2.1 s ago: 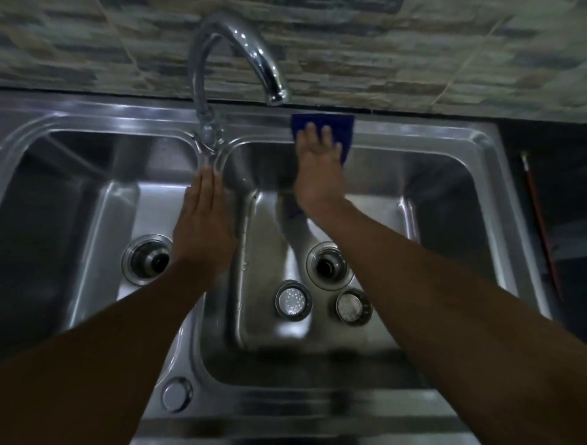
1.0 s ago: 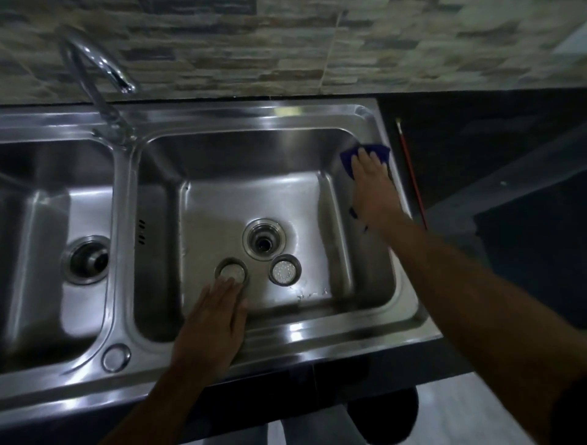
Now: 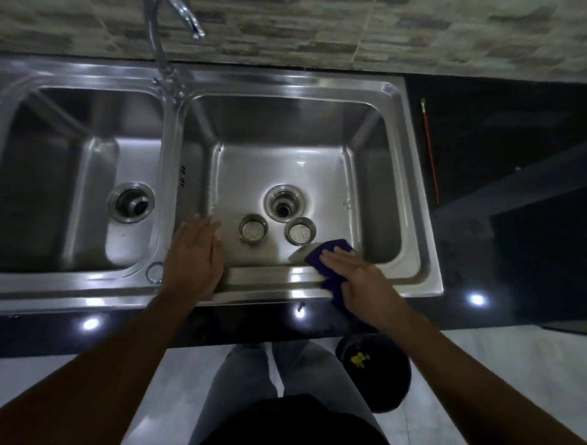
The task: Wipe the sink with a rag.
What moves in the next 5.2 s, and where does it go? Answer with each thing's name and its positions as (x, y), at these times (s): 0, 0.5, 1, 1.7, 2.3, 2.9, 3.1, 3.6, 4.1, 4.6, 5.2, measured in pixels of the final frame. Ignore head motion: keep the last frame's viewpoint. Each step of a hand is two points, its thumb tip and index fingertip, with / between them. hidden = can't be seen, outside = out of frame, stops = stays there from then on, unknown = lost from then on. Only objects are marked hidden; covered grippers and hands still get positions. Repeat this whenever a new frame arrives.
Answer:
blue rag: (331, 261) (206, 272) (188, 271) (220, 160) (226, 155) (311, 158) (247, 159) (340, 170) (342, 179) (342, 211) (325, 257)
left hand: (214, 237)/(214, 230) (148, 259)/(151, 225) (150, 260)/(148, 220) (173, 154)/(161, 130) (183, 148)/(165, 122) (186, 150)/(175, 124) (185, 151)/(177, 123) (181, 152)/(173, 123) (182, 151)/(175, 123) (181, 152)/(175, 123) (205, 190)/(196, 168)
right hand: (350, 282)/(327, 253) (228, 299)/(206, 288) (215, 290)/(184, 284) (240, 169)/(221, 154) (219, 175)/(215, 151) (292, 173)/(309, 152) (242, 192)/(236, 158) (339, 191)/(333, 162) (340, 207)/(333, 175) (342, 243)/(332, 208) (327, 256)/(322, 258)

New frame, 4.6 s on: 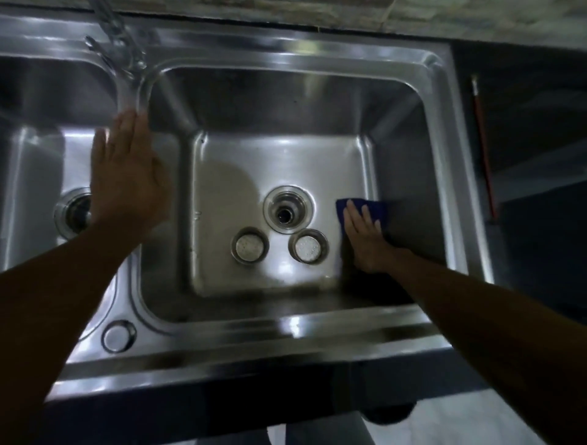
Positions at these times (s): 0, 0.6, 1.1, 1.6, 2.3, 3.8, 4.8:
blue rag: (360, 218) (345, 281) (354, 251) (344, 253) (343, 231) (349, 209) (328, 203)
metal strainer basket: (309, 247) (309, 247) (309, 247) (288, 216) (250, 189) (313, 151) (310, 151)
left hand: (148, 155)/(136, 110) (186, 211)/(172, 176) (302, 268)/(316, 220) (291, 241)/(284, 197) (259, 213)/(244, 170) (322, 171)/(303, 130) (176, 175)/(173, 142)
right hand: (360, 257)/(348, 213) (348, 282)/(339, 280) (375, 274)/(340, 261) (365, 269)/(330, 258) (358, 251)/(327, 237) (341, 233)/(331, 200) (326, 231)/(312, 197)

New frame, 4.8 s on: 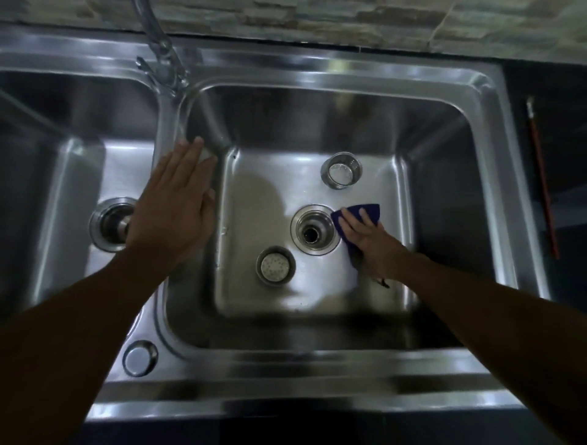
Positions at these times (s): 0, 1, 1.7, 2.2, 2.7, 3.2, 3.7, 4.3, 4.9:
blue rag: (357, 224) (320, 242) (289, 209) (333, 247) (360, 255) (325, 296) (304, 294) (301, 290) (304, 288)
metal strainer basket: (275, 265) (275, 265) (275, 265) (275, 265) (275, 265) (275, 265) (278, 255) (279, 164) (283, 166)
left hand: (208, 191)/(207, 158) (209, 186)/(209, 157) (210, 184)/(209, 155) (209, 185)/(207, 159) (207, 186)/(207, 160) (251, 270)/(263, 220) (280, 281)/(284, 237) (290, 188)/(274, 143) (299, 190)/(276, 150)
right hand: (354, 253)/(341, 217) (326, 270)/(297, 246) (294, 222)/(287, 198) (345, 272)/(324, 249) (391, 280)/(357, 244) (348, 305)/(314, 299) (322, 312)/(287, 308) (308, 302)/(285, 294) (309, 302)/(285, 292)

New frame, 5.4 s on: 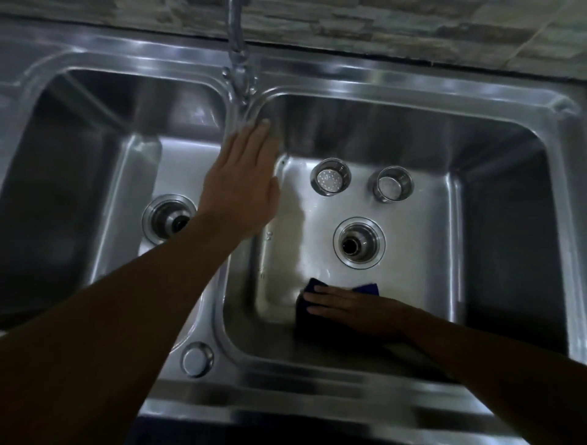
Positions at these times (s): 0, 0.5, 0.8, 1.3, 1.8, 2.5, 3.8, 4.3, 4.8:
blue rag: (327, 305) (325, 231) (313, 289) (307, 297) (301, 291) (328, 251) (327, 260) (313, 305) (319, 301)
left hand: (272, 174)/(271, 134) (254, 165)/(240, 120) (249, 167)/(240, 120) (252, 163)/(240, 120) (254, 162)/(242, 123) (264, 160)/(244, 122) (264, 161)/(246, 121) (290, 234)/(299, 210) (319, 334)/(324, 300)
right hand: (337, 316)/(309, 302) (320, 252)/(309, 220) (326, 312)/(292, 290) (325, 322)/(286, 310) (298, 311)/(271, 303) (332, 272)/(319, 248) (331, 280)/(309, 264) (336, 317)/(315, 289) (342, 313)/(339, 303)

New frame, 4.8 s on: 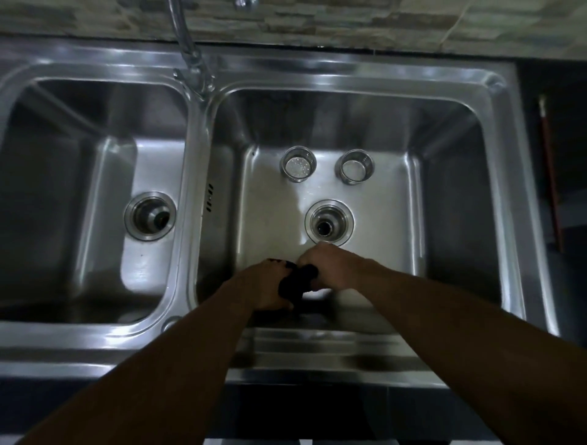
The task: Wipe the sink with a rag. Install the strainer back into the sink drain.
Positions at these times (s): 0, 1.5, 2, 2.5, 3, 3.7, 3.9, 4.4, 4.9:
blue rag: (295, 280) (548, 308) (570, 310) (579, 310) outside stops
metal strainer basket: (355, 167) (355, 167) (355, 167) (355, 167) (355, 167) (355, 167) (355, 167) (341, 185) (325, 220)
left hand: (292, 306)/(297, 277) outside/(580, 333) outside (536, 321)/(534, 273) (343, 250)/(338, 211) (236, 196)/(217, 154) (234, 198)/(219, 157) (237, 193)/(217, 155) (237, 194)/(218, 154)
right hand: (313, 288)/(310, 279) outside outside outside (432, 275)/(424, 228) (346, 188)/(350, 154) (345, 176)/(356, 144) (333, 206)/(341, 168) (318, 236)/(325, 201)

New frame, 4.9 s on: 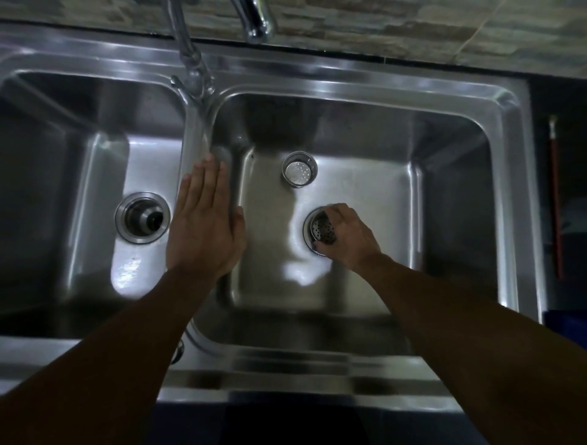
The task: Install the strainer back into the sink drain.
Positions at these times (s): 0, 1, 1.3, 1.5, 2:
metal strainer basket: (299, 170) (299, 170) (292, 167) (289, 170) (129, 164)
left hand: (236, 206)/(217, 164) (236, 205)/(219, 163) (236, 203)/(218, 161) (223, 204)/(214, 162) (11, 226)/(3, 174)
right hand: (316, 246)/(324, 210) (286, 195)/(309, 149) (278, 187)/(299, 145) (271, 191)/(294, 144) (115, 200)/(118, 126)

